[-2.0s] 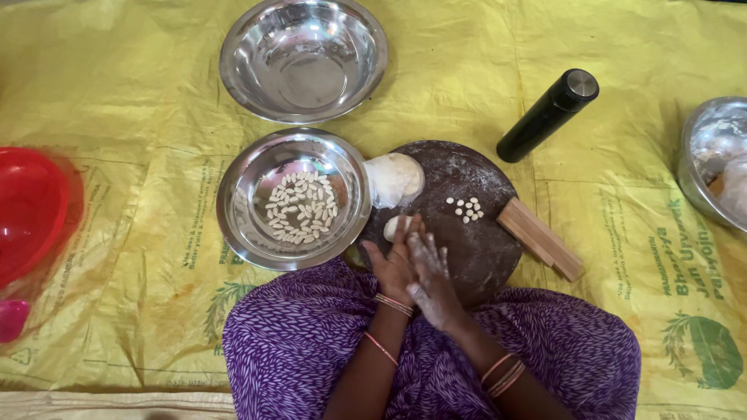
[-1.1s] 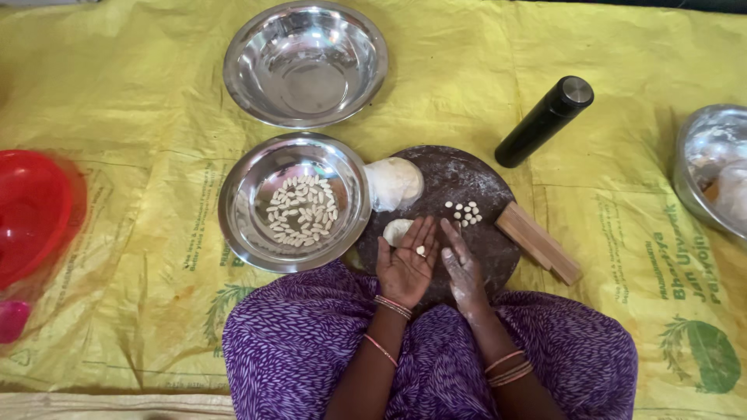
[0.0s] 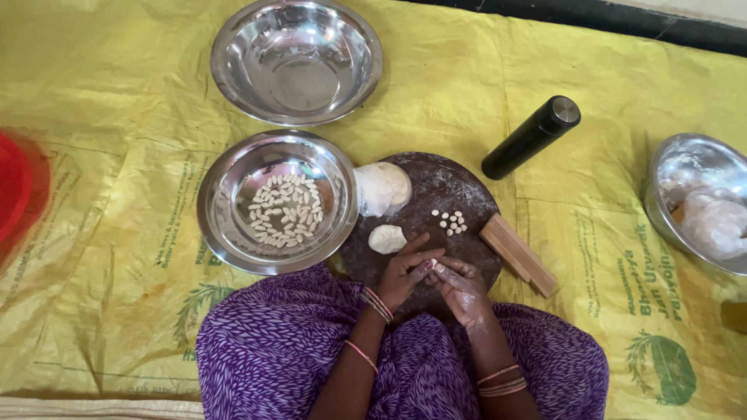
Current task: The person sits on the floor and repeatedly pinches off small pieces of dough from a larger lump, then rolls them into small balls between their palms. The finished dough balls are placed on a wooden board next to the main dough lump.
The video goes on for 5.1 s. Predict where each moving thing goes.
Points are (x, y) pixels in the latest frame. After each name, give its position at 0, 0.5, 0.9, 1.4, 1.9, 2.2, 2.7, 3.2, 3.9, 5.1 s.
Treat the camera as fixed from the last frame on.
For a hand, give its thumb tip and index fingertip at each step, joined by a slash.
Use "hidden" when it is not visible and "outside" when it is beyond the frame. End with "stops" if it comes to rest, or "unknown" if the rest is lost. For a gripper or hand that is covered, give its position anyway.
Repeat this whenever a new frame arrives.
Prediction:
left hand: (431, 266)/(440, 252) (429, 266)/(431, 260) (394, 239)/(393, 237) (409, 232)/(402, 229) (404, 241)/(408, 228) (398, 242)/(397, 236) (427, 276)/(413, 234) (430, 285)/(414, 237) stops
right hand: (441, 267)/(433, 261) (438, 268)/(432, 265) (450, 264)/(444, 259) (448, 262)/(447, 254) (450, 262)/(446, 256) (467, 258)/(461, 253) (480, 219)/(476, 219) (455, 205)/(457, 198) (469, 227)/(468, 220) (449, 252)/(450, 245)

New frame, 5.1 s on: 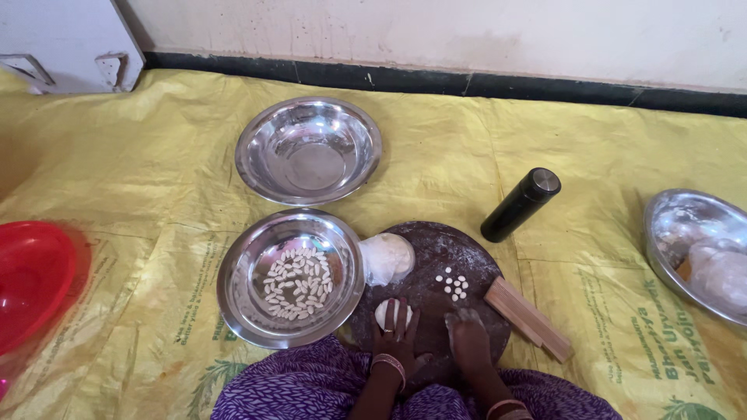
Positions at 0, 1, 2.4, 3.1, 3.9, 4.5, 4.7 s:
small dough lump: (393, 315) (392, 315) (409, 324) (406, 317) (394, 317) stops
left hand: (430, 359)/(415, 307) (430, 360)/(416, 309) (405, 334)/(403, 314) (412, 330)/(421, 307) (438, 334)/(442, 321) (437, 333)/(441, 321) (431, 325)/(434, 319)
right hand: (450, 319)/(451, 312) (464, 269)/(463, 262) (420, 319)/(420, 314) (425, 330)/(426, 321) (446, 328)/(441, 328) (445, 326)/(439, 326) (440, 327)/(434, 327)

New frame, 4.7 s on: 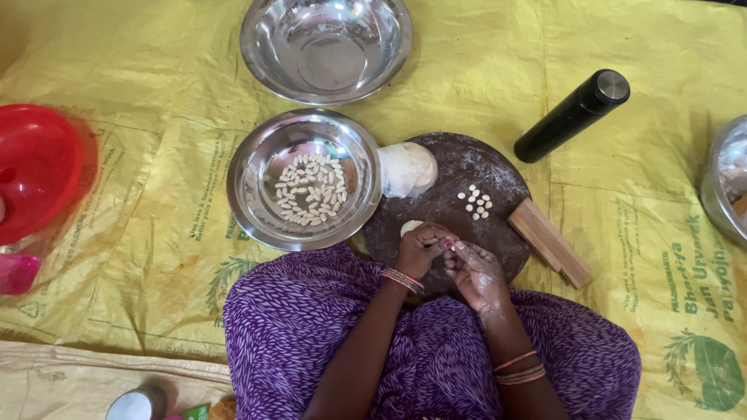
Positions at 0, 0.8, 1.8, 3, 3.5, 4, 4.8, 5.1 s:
tiny dough ball: (451, 246) (474, 243) hidden hidden hidden (428, 270) hidden hidden
left hand: (451, 242)/(454, 237) (418, 228)/(413, 224) (431, 238)/(454, 236) (423, 252)/(460, 244) (430, 245)/(465, 249) (387, 232)/(451, 222) (386, 240)/(408, 231) (383, 240)/(402, 232)
right hand: (460, 245)/(453, 245) (477, 243)/(474, 233) (434, 251)/(441, 222) (439, 252)/(438, 218) (445, 248)/(442, 227) (446, 256)/(441, 250) (462, 193)/(463, 185) (473, 201)/(473, 196)

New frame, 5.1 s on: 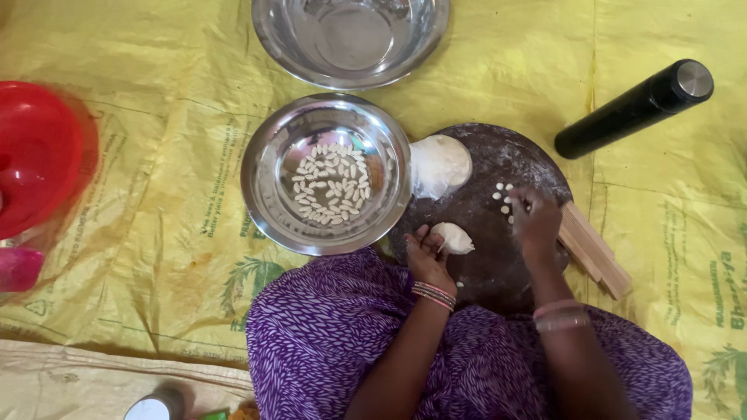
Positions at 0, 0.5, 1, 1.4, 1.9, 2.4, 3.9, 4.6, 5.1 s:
tiny dough ball: hidden hidden hidden hidden hidden (484, 251) (485, 245) (494, 245) (500, 245)
left hand: (406, 238)/(426, 230) (449, 244)/(456, 242) (449, 271)/(456, 242) (456, 259)/(467, 233) (430, 240)/(439, 227) (485, 259)/(489, 247) (479, 254)/(483, 239) (471, 241)/(471, 241) (447, 239)/(447, 228)
right hand: (508, 200)/(507, 194) (475, 253)/(470, 243) (472, 252)/(471, 245) (465, 279)/(466, 272) (465, 274)/(462, 270) (488, 253)/(482, 256) (491, 249)/(485, 244) (476, 249)/(467, 250) (505, 247)/(503, 236)

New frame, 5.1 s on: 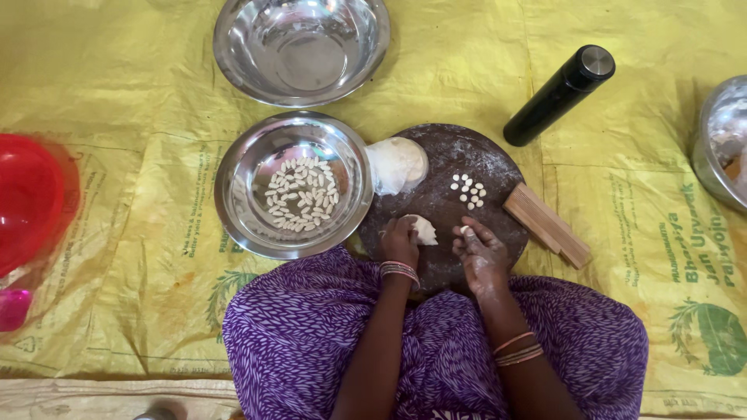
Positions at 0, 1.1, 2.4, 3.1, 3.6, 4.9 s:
tiny dough ball: (465, 230) hidden hidden (408, 243) (412, 262) hidden
left hand: (416, 232)/(415, 221) (362, 225)/(411, 196) (364, 220)/(416, 194) (356, 220)/(405, 191) (370, 221)/(415, 207) (360, 233)/(387, 224)
right hand: (469, 231)/(466, 221) (406, 284)/(404, 243) (415, 295)/(402, 252) (414, 273)/(419, 226) (417, 269)/(412, 254) (448, 222)/(452, 219)

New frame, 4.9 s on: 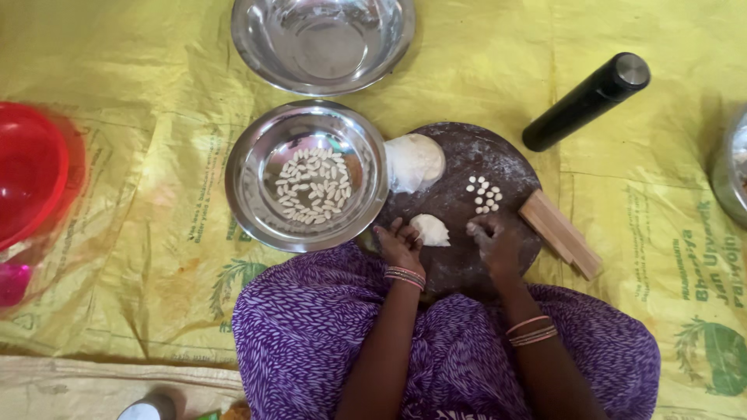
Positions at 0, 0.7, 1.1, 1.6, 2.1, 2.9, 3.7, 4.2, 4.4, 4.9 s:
tiny dough ball: hidden hidden hidden hidden hidden hidden hidden (416, 253) (422, 249) (454, 251)
left hand: (373, 227)/(401, 220) (424, 228)/(428, 227) (425, 226)/(438, 229) (420, 225)/(437, 234) (419, 220)/(445, 227) (413, 222)/(473, 220) (407, 217)/(461, 206) (390, 211)/(420, 192) (397, 212)/(436, 193) (430, 214)/(466, 220)
right hand: (467, 224)/(470, 221) (455, 240)/(448, 222) (451, 239)/(449, 228) (449, 240)/(448, 230) (449, 249)/(448, 244) (444, 264)/(455, 249) (440, 269)/(430, 243) (434, 271)/(422, 264) (457, 257)/(450, 244) (458, 253)/(460, 242)

